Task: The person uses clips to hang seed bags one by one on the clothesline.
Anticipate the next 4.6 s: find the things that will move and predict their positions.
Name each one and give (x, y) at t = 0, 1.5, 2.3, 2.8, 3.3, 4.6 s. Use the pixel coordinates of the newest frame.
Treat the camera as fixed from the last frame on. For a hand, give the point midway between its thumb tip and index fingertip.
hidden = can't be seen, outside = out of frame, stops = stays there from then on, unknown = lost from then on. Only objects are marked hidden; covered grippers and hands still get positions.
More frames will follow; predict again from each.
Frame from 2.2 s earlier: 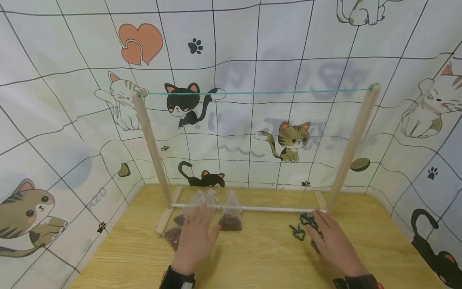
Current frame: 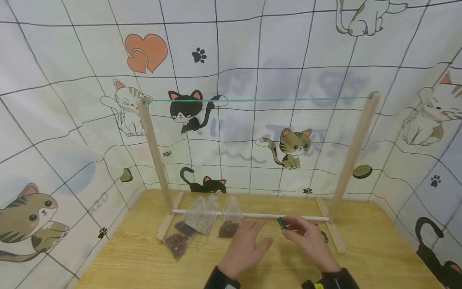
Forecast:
clear bag of reddish-brown seeds: (230, 220) (230, 220) (230, 220) (237, 220) (238, 226) (299, 172)
dark green plastic clip: (282, 223) (275, 232) (282, 232) (283, 233) (287, 233) (346, 140)
left hand: (272, 230) (275, 235) (233, 204) (235, 209) (240, 218) (305, 153)
right hand: (284, 225) (281, 225) (286, 228) (287, 227) (290, 226) (361, 137)

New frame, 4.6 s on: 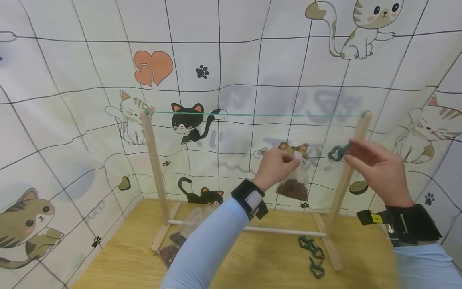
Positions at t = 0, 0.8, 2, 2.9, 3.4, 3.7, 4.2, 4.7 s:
clear bag of reddish-brown seeds: (294, 180) (319, 152) (336, 152) (333, 158) stops
dark green plastic clip: (338, 153) (355, 112) (340, 127) (341, 132) stops
left hand: (300, 164) (326, 131) (335, 130) (265, 162) (244, 186) (238, 199) (230, 212) (235, 220)
right hand: (352, 150) (370, 104) (347, 112) (360, 133) (326, 190) (312, 209) (303, 223) (307, 228)

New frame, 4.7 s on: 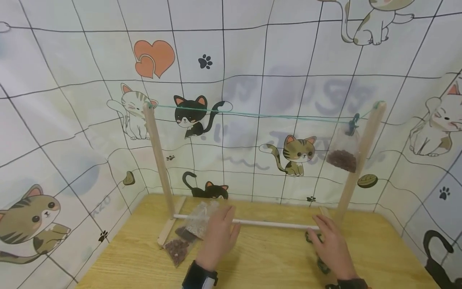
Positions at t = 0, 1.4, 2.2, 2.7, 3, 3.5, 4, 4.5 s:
clear bag of pale seeds: (201, 220) (201, 220) (201, 220) (201, 220) (201, 220) (201, 220) (201, 220) (211, 221)
dark green plastic clip: (322, 266) (320, 253) (279, 239) (273, 235) (275, 239) (276, 237) stops
left hand: (240, 216) (276, 243) (282, 251) (274, 246) (275, 248) (265, 237) (215, 211) (210, 215)
right hand: (314, 223) (319, 258) (280, 236) (283, 227) (282, 230) (284, 230) stops

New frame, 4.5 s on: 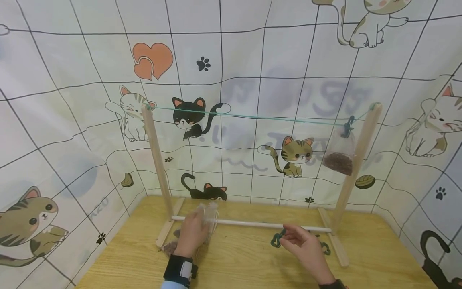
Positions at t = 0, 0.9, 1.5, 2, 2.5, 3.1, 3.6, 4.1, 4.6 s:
clear bag of pale seeds: (209, 221) (214, 237) (242, 231) (274, 204) (293, 170) (304, 155) (305, 148) (307, 151) (311, 156)
dark green plastic clip: (277, 239) (278, 242) (285, 234) (312, 189) (328, 142) (330, 119) (323, 122) (317, 127) (317, 132)
left hand: (208, 217) (214, 229) (240, 227) (278, 196) (300, 158) (312, 139) (313, 130) (313, 128) (307, 139)
right hand: (284, 232) (282, 237) (291, 229) (321, 186) (338, 137) (340, 115) (331, 112) (323, 116) (321, 123)

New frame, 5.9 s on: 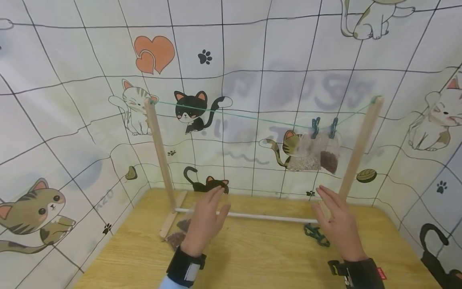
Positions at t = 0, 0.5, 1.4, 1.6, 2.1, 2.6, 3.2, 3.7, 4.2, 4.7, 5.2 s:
dark green plastic clip: (322, 239) (322, 239) (322, 239) (319, 236) (317, 240) (301, 225) (270, 226) (268, 227) (272, 231) (273, 235) (274, 236)
left hand: (230, 196) (226, 211) (247, 228) (257, 234) (274, 243) (272, 238) (274, 231) (274, 231) (274, 236) (253, 222) (210, 206)
right hand: (318, 197) (310, 214) (316, 228) (319, 235) (324, 249) (306, 236) (277, 236) (274, 237) (278, 228) stops

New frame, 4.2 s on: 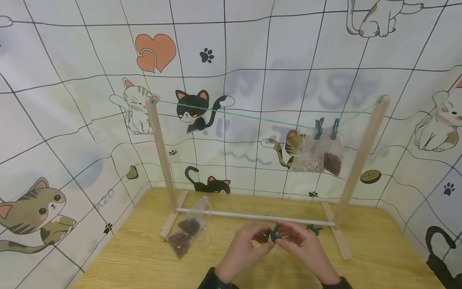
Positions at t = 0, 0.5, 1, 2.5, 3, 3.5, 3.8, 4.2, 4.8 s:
clear bag of black seeds: (193, 220) (193, 220) (193, 220) (213, 222) (239, 215) (263, 188) (269, 165) (272, 156) (275, 156)
dark green plastic clip: (274, 234) (275, 238) (277, 239) (282, 236) (292, 204) (297, 158) (295, 130) (292, 121) (283, 129)
left hand: (276, 238) (255, 223) (211, 206) (215, 211) (244, 201) (266, 172) (274, 148) (278, 132) (282, 129)
right hand: (280, 230) (281, 232) (282, 233) (288, 230) (300, 201) (307, 155) (305, 129) (302, 119) (292, 124)

